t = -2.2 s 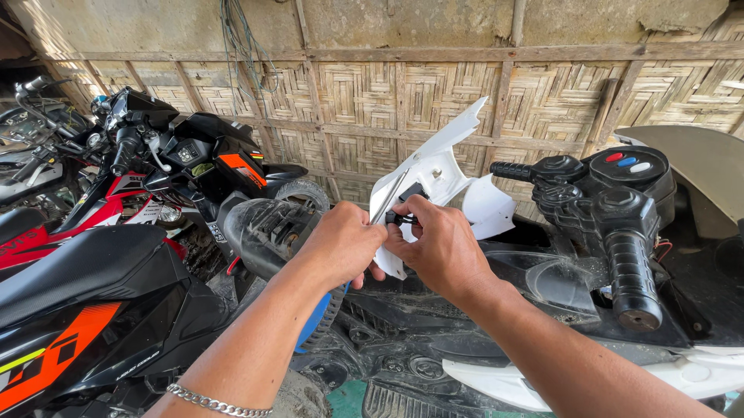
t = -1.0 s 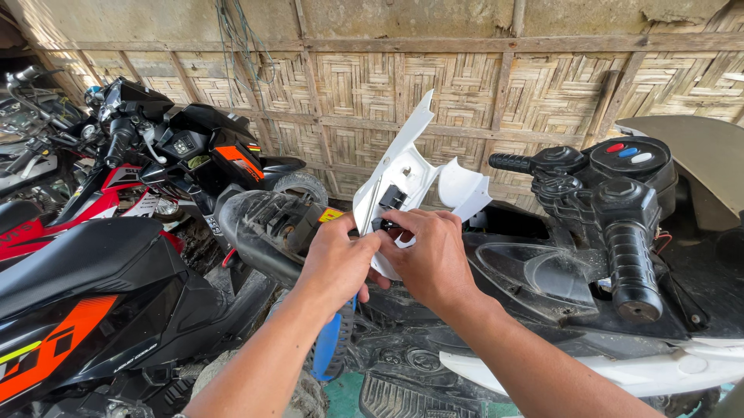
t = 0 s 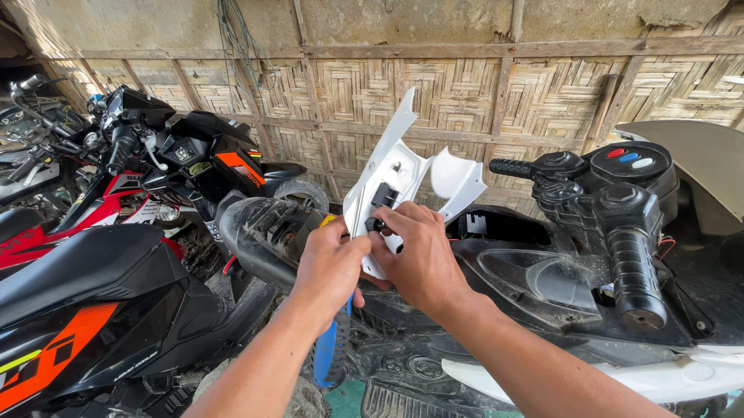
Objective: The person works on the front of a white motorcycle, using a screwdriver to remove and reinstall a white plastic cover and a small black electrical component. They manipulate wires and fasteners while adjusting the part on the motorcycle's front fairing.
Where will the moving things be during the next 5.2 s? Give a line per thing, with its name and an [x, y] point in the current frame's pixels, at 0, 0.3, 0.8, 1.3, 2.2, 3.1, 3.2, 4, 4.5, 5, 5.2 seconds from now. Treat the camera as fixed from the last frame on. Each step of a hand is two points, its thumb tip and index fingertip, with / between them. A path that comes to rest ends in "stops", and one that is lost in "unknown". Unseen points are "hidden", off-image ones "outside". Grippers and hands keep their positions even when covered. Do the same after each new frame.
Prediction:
white plastic cover: [399, 181] [400, 179] [395, 180] [393, 178] [383, 181] [391, 192] [393, 191] [402, 190] [412, 193] [408, 185] [410, 187]
blue and black screwdriver: [336, 327] [329, 318] [344, 328] [344, 326] [349, 329] [341, 329] [338, 329] [340, 314] [345, 304] [328, 323] [332, 327]
left hand: [370, 238]/[376, 229] [367, 237]/[382, 226] [368, 245]/[379, 233] [370, 245]/[377, 222] [365, 246]/[371, 228] [367, 249]/[373, 233] [368, 234]/[374, 233] [378, 212]/[370, 234] [381, 212]/[368, 208] [371, 207]/[366, 219] [373, 210]/[361, 229]
right hand: [375, 239]/[376, 216] [378, 233]/[379, 207] [382, 235]/[381, 219] [394, 227]/[379, 216] [398, 225]/[400, 195] [398, 233]/[401, 224] [401, 233]/[402, 227] [403, 230]/[394, 234] [404, 231]/[401, 236] [389, 223]/[394, 234] [397, 225]/[396, 234]

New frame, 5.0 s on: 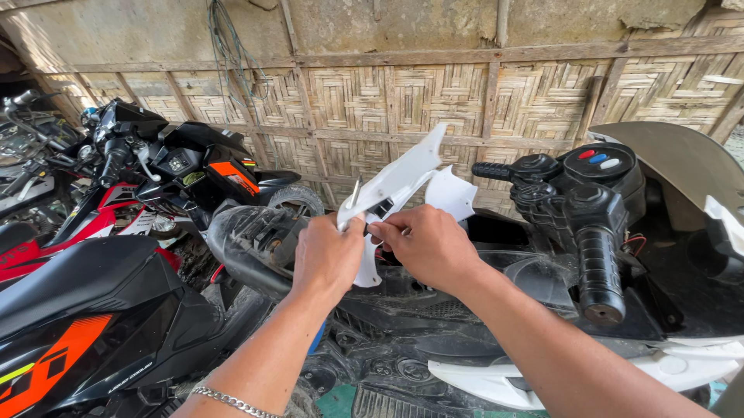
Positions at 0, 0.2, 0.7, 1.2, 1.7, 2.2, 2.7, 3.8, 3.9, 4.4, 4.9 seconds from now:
white plastic cover: [395, 192] [397, 193] [398, 196] [390, 197] [396, 189] [386, 182] [387, 171] [384, 177] [385, 175] [384, 180] [399, 169]
blue and black screwdriver: [320, 327] [323, 332] [356, 200] [315, 327] [322, 316] [336, 314] [358, 300] [357, 312] [353, 307] [319, 308] [336, 306]
left hand: [360, 214]/[356, 225] [362, 216]/[351, 235] [361, 223]/[357, 217] [358, 217]/[352, 208] [361, 203]/[351, 215] [354, 208]/[335, 222] [361, 194]/[342, 217] [361, 201]/[337, 218] [355, 194]/[336, 198] [349, 204]/[371, 234] [361, 192]/[387, 221]
right hand: [377, 229]/[383, 239] [385, 230]/[385, 239] [383, 242]/[388, 251] [384, 230]/[387, 233] [381, 231]/[382, 236] [364, 216]/[377, 246] [377, 204]/[380, 227] [375, 217]/[379, 228] [371, 216]/[385, 236] [372, 212]/[375, 242] [391, 199]/[392, 224]

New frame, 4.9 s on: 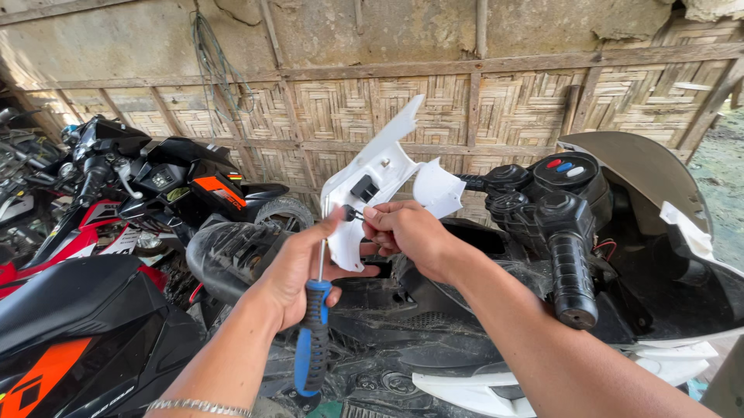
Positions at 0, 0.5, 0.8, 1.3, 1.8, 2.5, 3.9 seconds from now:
white plastic cover: [374, 181] [351, 191] [354, 191] [408, 200] [410, 207] [393, 208] [419, 175]
blue and black screwdriver: [314, 319] [346, 326] [344, 306] [361, 290] [365, 272] [316, 253] [354, 244]
left hand: [336, 205]/[364, 232] [325, 216]/[344, 233] [331, 215]/[345, 230] [362, 187]/[351, 174] [380, 186]/[355, 175] [367, 193]/[334, 217] [383, 158]/[373, 198]
right hand: [369, 210]/[370, 235] [365, 224]/[379, 209] [337, 316]/[351, 293] [351, 289]/[359, 304] [341, 250]/[335, 231] [322, 268]/[306, 241] [386, 198]/[390, 197]

